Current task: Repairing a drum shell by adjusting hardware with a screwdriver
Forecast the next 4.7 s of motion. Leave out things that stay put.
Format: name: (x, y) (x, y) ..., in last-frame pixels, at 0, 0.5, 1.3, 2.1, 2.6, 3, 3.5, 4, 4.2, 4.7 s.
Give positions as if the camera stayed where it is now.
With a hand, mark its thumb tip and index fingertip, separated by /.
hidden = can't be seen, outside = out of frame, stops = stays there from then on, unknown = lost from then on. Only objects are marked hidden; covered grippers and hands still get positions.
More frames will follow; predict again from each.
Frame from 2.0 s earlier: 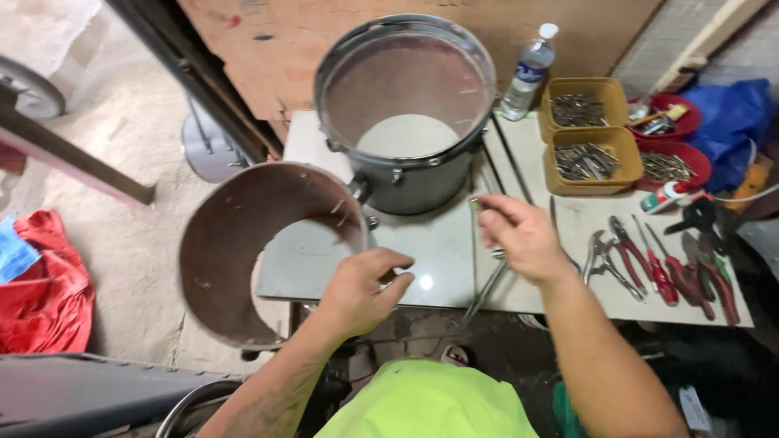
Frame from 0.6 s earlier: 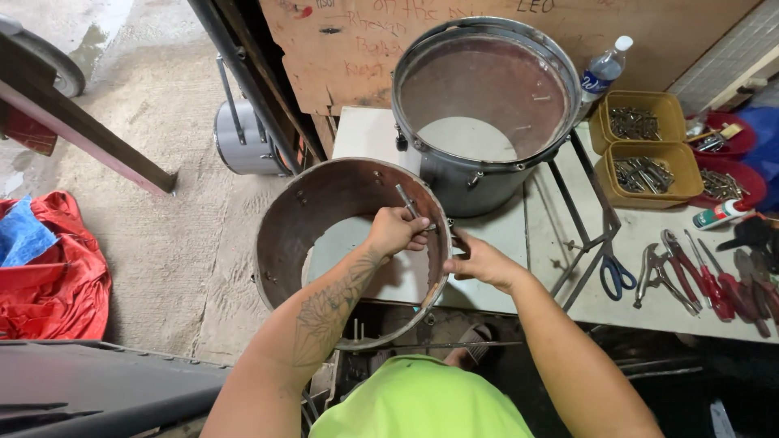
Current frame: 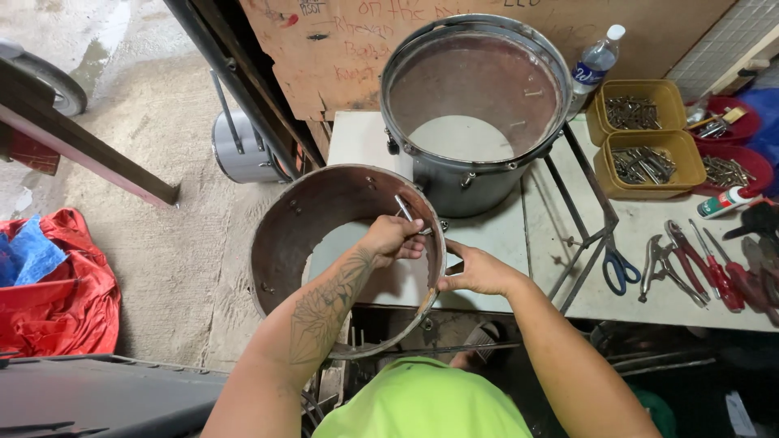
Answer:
L-shaped metal socket wrench: (407, 215) (405, 217) (405, 210) (406, 210) (410, 217) (419, 232) (419, 244) (415, 247) (411, 246) (405, 243)
left hand: (422, 222)/(420, 233) (427, 232)/(421, 228) (425, 227)/(421, 231) (426, 230)/(423, 231) (429, 233)/(420, 231) (415, 235)/(425, 229) (421, 230)/(416, 223) (422, 229)/(425, 224) (420, 230)/(426, 228) (404, 230)/(408, 228)
right hand: (429, 287)/(435, 239) (430, 286)/(435, 238) (427, 286)/(438, 238) (430, 289)/(436, 236) (427, 292)/(434, 238) (426, 291)/(437, 237) (434, 292)/(453, 220) (435, 287)/(454, 221) (434, 285)/(444, 222) (429, 280)/(452, 220)

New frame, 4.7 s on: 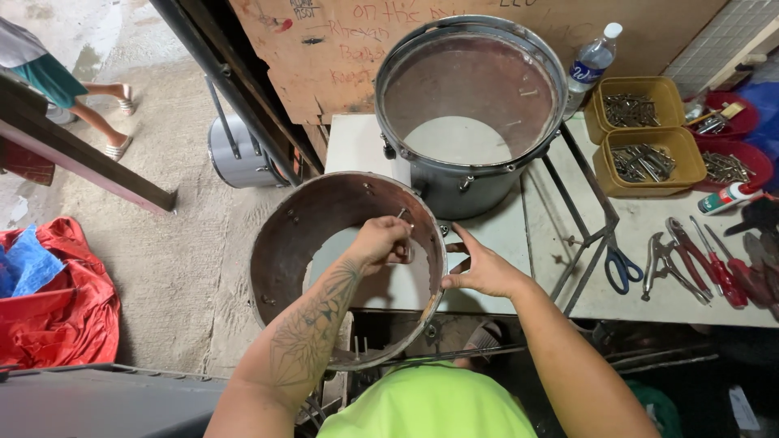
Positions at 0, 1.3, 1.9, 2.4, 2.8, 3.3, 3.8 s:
L-shaped metal socket wrench: (408, 247) (426, 261) (421, 252) (419, 256) (425, 262) stops
left hand: (407, 234)/(411, 232) (425, 243)/(426, 249) (423, 238)/(425, 249) (422, 241)/(424, 253) (425, 242)/(422, 237) (429, 240)/(424, 235) (427, 237)/(429, 241)
right hand: (434, 286)/(455, 224) (462, 255)/(457, 224) (459, 253)/(455, 242) (463, 251)/(458, 238) (462, 248)/(458, 236) (458, 246)/(455, 234) (450, 231)/(446, 222)

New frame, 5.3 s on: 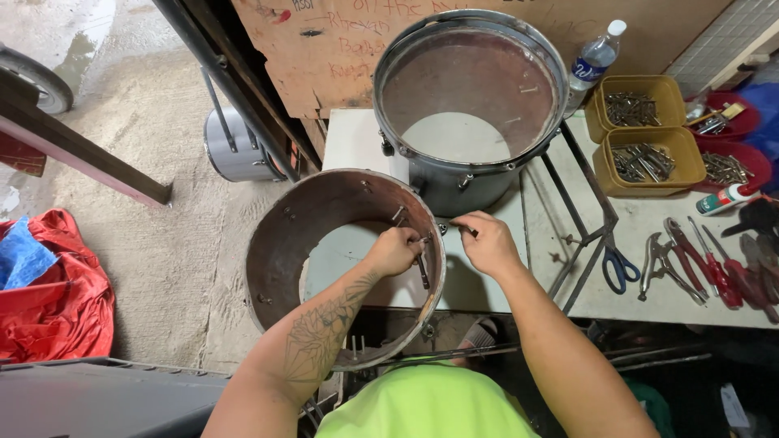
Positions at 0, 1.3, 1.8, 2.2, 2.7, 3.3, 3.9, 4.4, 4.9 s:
L-shaped metal socket wrench: (422, 265) (421, 266) (417, 253) (419, 257) (425, 259) (425, 260) (423, 263) (424, 239) (425, 240)
right hand: (466, 228)/(453, 222) (455, 272)/(453, 270) (454, 273)/(451, 268) (452, 262)/(448, 256) stops

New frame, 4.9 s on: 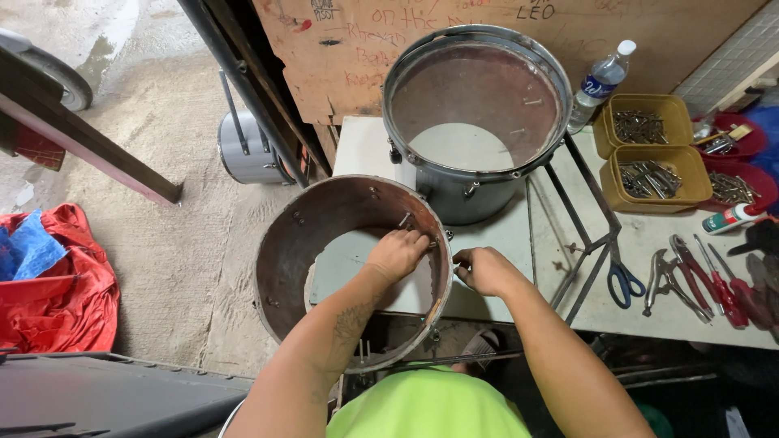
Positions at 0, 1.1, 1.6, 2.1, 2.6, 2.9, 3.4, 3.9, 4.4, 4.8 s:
L-shaped metal socket wrench: (431, 246) (430, 272) (429, 271) (428, 270) (413, 267) (409, 266) (391, 268) (414, 270) (421, 262) (422, 252)
left hand: (424, 247)/(420, 246) (432, 249)/(424, 264) (433, 255)/(428, 263) (431, 260)/(429, 260) (417, 256)/(417, 259) (412, 256)/(409, 260) (415, 251)/(415, 249) (428, 252)/(427, 256) (432, 244)/(434, 258) (435, 240)/(436, 252)
right hand: (460, 269)/(455, 264) (460, 268)/(454, 235) (459, 268)/(454, 235) (459, 268)/(454, 235) (459, 267)/(453, 236) (454, 248)/(449, 235) (451, 265)/(450, 236) (462, 260)/(462, 239) (437, 283)/(454, 236) (440, 286)/(460, 237)

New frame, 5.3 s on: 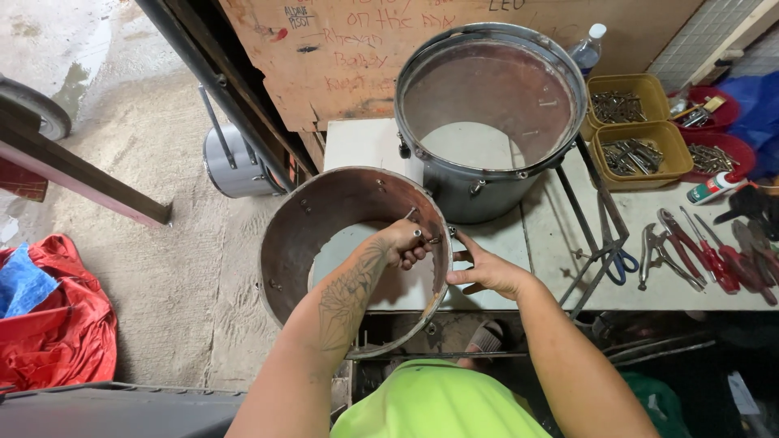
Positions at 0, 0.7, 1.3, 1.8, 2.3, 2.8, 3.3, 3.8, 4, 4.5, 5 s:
L-shaped metal socket wrench: (420, 237) (422, 228) (425, 260) (397, 269) (416, 250) (407, 229) (412, 227) stops
left hand: (431, 237)/(430, 249) (434, 235)/(433, 244) (427, 246)/(425, 255) (417, 260)/(414, 259) (407, 248)/(405, 239) (418, 243)/(416, 243) (426, 240)/(426, 245) (429, 244)/(429, 246) (430, 243)/(426, 241) (426, 238)/(425, 232) (411, 205)/(428, 221)

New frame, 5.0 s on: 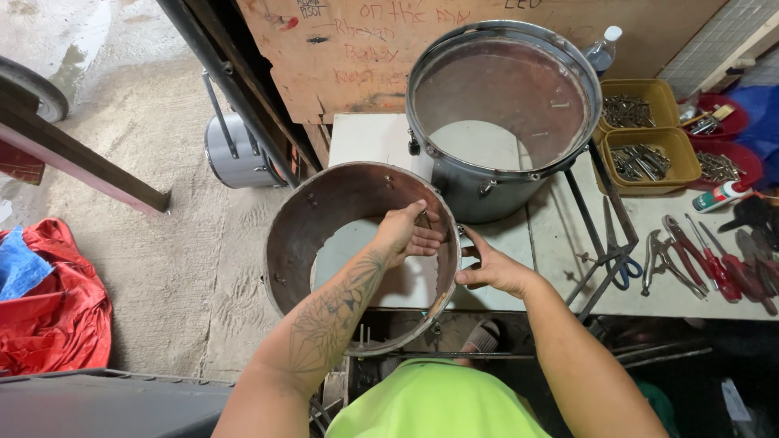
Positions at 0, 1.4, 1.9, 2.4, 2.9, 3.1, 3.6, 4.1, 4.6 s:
L-shaped metal socket wrench: (427, 223) (434, 242) (421, 246) (418, 241) (419, 231) (411, 234) (414, 238) (419, 237) (422, 239)
left hand: (422, 202)/(438, 218) (430, 258)/(426, 250) (419, 259)/(410, 259) (415, 251)/(419, 255) (415, 245)/(413, 245) (411, 246)/(407, 247) (415, 248)/(412, 250) (417, 251)/(414, 251) (420, 251)/(418, 252)
right hand: (446, 280)/(458, 225) (448, 278)/(458, 225) (451, 278)/(461, 223) (470, 254)/(465, 223) (471, 234)/(464, 223) (466, 233)/(463, 223) (468, 227)/(462, 224) (476, 223)/(467, 219) (467, 228)/(460, 223)

